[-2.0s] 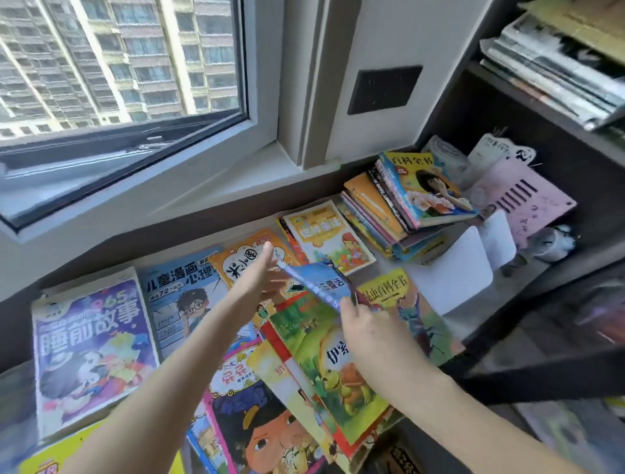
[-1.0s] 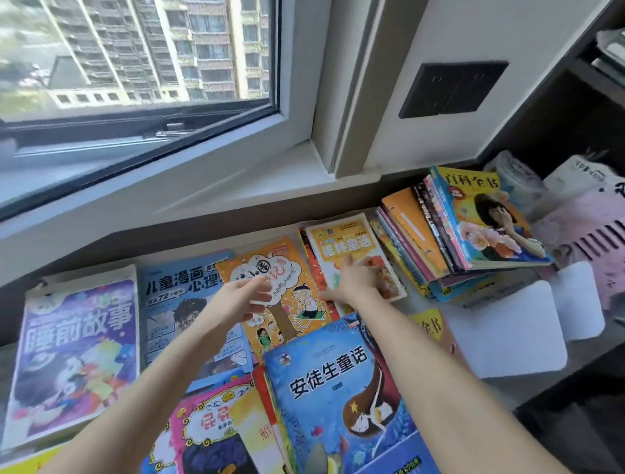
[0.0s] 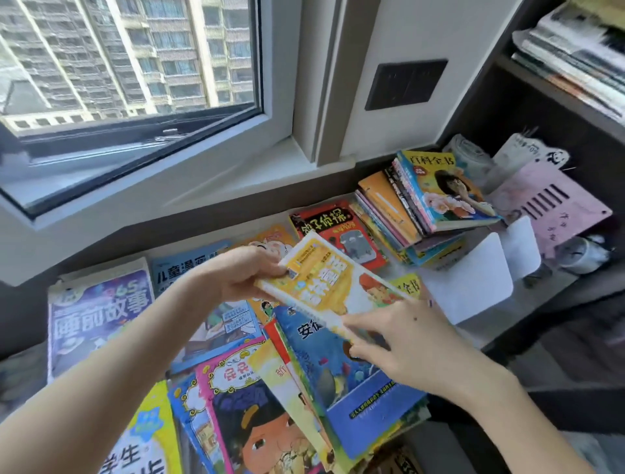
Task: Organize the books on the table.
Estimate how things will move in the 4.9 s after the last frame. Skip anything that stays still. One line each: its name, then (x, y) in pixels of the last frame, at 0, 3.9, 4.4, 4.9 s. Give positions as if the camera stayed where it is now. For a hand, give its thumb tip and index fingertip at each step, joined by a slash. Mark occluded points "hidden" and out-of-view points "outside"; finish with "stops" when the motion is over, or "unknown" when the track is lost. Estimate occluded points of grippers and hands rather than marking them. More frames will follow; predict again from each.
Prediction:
yellow and white Grimm fairy tale book: (337, 291) (340, 368) stops
red pigeon detective book: (340, 233) hidden (146, 451) outside
yellow Butt Detective book: hidden (238, 434) (251, 423) (251, 423)
right hand: (346, 339)/(341, 322) outside outside outside

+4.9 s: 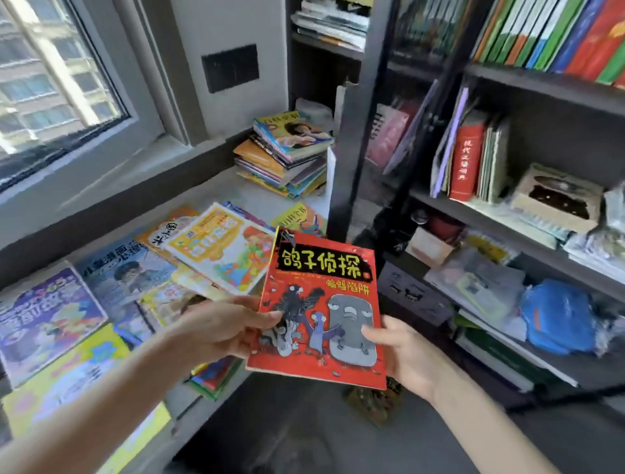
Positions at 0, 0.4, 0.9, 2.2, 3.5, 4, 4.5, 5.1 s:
red pigeon detective book: (320, 308) (412, 383) (401, 402) (383, 396) stops
yellow and blue encyclopedia with girl on cover: (293, 132) (293, 132) (293, 132) (293, 132) (299, 131) (305, 137) (248, 146) (287, 201)
left hand: (286, 323)/(284, 316) (396, 371)/(391, 369) (375, 376)/(377, 379) (395, 329)/(403, 330) (173, 159)/(179, 160) (184, 171)/(187, 173) (216, 217)/(217, 220) (222, 205)/(225, 208)
right hand: (350, 334)/(343, 317) (446, 399)/(442, 389) (412, 407)/(413, 399) (432, 317)/(446, 346) (292, 149)/(298, 164) (297, 155)/(301, 162) (267, 163)/(277, 173) (311, 233)/(309, 234)

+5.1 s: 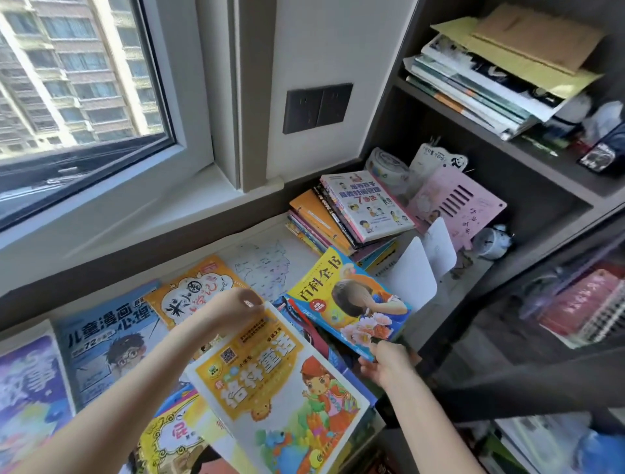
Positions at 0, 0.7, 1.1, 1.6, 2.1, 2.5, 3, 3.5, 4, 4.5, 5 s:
yellow and blue encyclopedia with girl on cover: (347, 301) (349, 314) (348, 320) (348, 320) (348, 320) (348, 320) hidden hidden hidden hidden hidden
white seven-step time management book: (366, 204) (366, 204) (366, 204) (368, 204) (325, 237) (333, 295) (350, 319) stops
pink Mi Xiaoquan book: hidden hidden hidden hidden (369, 198) (369, 198) (368, 204) (365, 201) (371, 198) (306, 221) (184, 296)
black-bordered Butt Detective book: hidden hidden hidden hidden (334, 200) (334, 200) (334, 200) (334, 200) (330, 193) (239, 232) (2, 379)
left hand: (264, 302)/(264, 298) (245, 333)/(235, 339) (249, 291)/(244, 293) (267, 253)/(266, 258) (283, 212)/(275, 227) (293, 268)/(292, 264) (315, 269)/(315, 268) (325, 234)/(325, 225) (349, 205)/(345, 213) (276, 226)/(273, 219) (96, 305)/(123, 316)
right hand: (368, 350)/(364, 347) (354, 334)/(347, 321) (363, 263)/(357, 278) (359, 230)/(365, 239) (345, 267)/(342, 268) (393, 236)/(395, 254) (370, 240)/(373, 244) (387, 229)/(385, 229) (370, 214)/(372, 219) (343, 209)/(344, 225) (217, 291)/(223, 288)

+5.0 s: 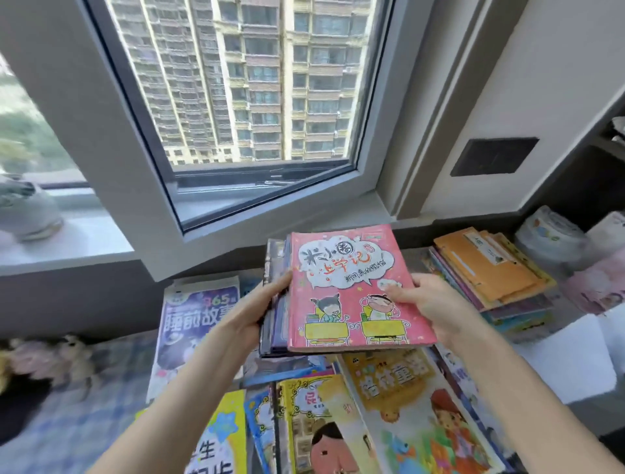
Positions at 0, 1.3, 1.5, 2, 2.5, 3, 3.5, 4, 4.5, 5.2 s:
pink Mi Xiaoquan book: (356, 287) (353, 305) stops
purple-bordered Butt Detective book: (282, 298) (282, 308) (288, 303) (328, 301) (364, 316) (361, 360) outside outside outside hidden
black-bordered Butt Detective book: (270, 298) (231, 318) (238, 310) (240, 328) (235, 438) outside outside hidden hidden hidden
left hand: (297, 273)/(306, 288) (257, 304)/(256, 316) (263, 300)/(264, 308) (223, 310)/(237, 322) (220, 395)/(226, 416) (292, 458)/outside outside/(224, 473) (285, 451)/outside (288, 337)/(274, 365) (373, 264)/(373, 277)
right hand: (379, 292)/(382, 292) (366, 272)/(371, 273) (338, 258)/(342, 281) (350, 304)/(346, 299) (387, 314)/(381, 310) (389, 357)/(381, 350) (333, 453)/(335, 437) (417, 364)/(408, 368) (449, 326)/(442, 328) (470, 286)/(492, 275)

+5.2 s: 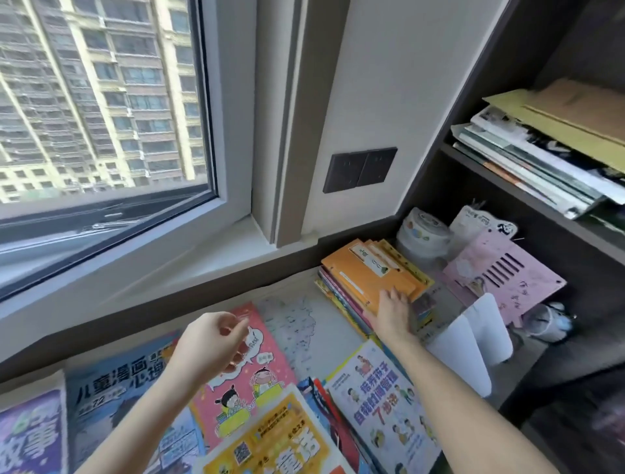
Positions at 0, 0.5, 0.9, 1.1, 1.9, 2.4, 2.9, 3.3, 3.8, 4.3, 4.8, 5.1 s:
orange poetry booklets: (371, 274) (381, 267) (383, 266) (381, 257) (349, 328) (388, 390) (387, 412) stops
gold Father and Son book with pink books as one bunch: (408, 266) (408, 266) (408, 266) (408, 266) (408, 266) (408, 266) (381, 275) (389, 271) (387, 271) (384, 275) (358, 284) (333, 292)
left hand: (246, 320)/(247, 337) (282, 300)/(286, 310) (278, 307)/(282, 316) (280, 307)/(284, 317) (341, 330)/(344, 329) (320, 308)/(320, 310) (280, 312)/(284, 312) (298, 311)/(303, 312) (338, 304)/(341, 291) (372, 257)/(353, 275) (338, 287)/(327, 260) (303, 298)/(301, 263)
right hand: (364, 306)/(383, 289) (390, 292)/(393, 289) (389, 290)/(379, 264) (390, 276)/(385, 255) (336, 366)/(351, 307) (396, 427)/(375, 372) (366, 308)/(388, 288) (381, 290)/(384, 277) (376, 282)/(380, 277) (356, 305)/(373, 282) (366, 293)/(388, 267) (357, 308)/(358, 286)

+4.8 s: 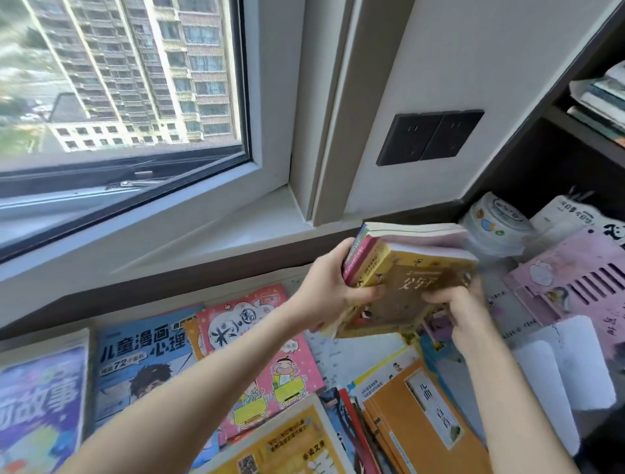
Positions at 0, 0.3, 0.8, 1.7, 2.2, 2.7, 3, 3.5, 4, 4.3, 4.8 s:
gold Father and Son book with pink books as one bunch: (405, 283) (375, 294) (356, 303) (346, 321) (352, 322) (344, 328) stops
lilac illustrated comic book: (485, 328) (485, 328) (485, 328) (485, 328) (437, 275) (457, 244) (407, 254) (254, 307) (155, 373) (126, 388) (119, 400)
left hand: (381, 290)/(371, 252) (334, 298)/(337, 253) (318, 283)/(315, 246) (348, 271)/(342, 253) (348, 277)/(345, 267) (335, 271)/(340, 274) (350, 244)/(345, 245) (223, 286)/(230, 283) (105, 371)/(110, 375) (75, 404)/(76, 401) (72, 397)/(73, 398)
right hand: (415, 297)/(447, 267) (401, 315)/(406, 288) (375, 318)/(413, 296) (380, 329)/(395, 341) (412, 319)/(434, 295) (489, 302)/(489, 287) (464, 283)/(458, 276) (325, 306)/(325, 319) (281, 336)/(286, 337) (220, 343)/(239, 350) (305, 301)/(305, 310)

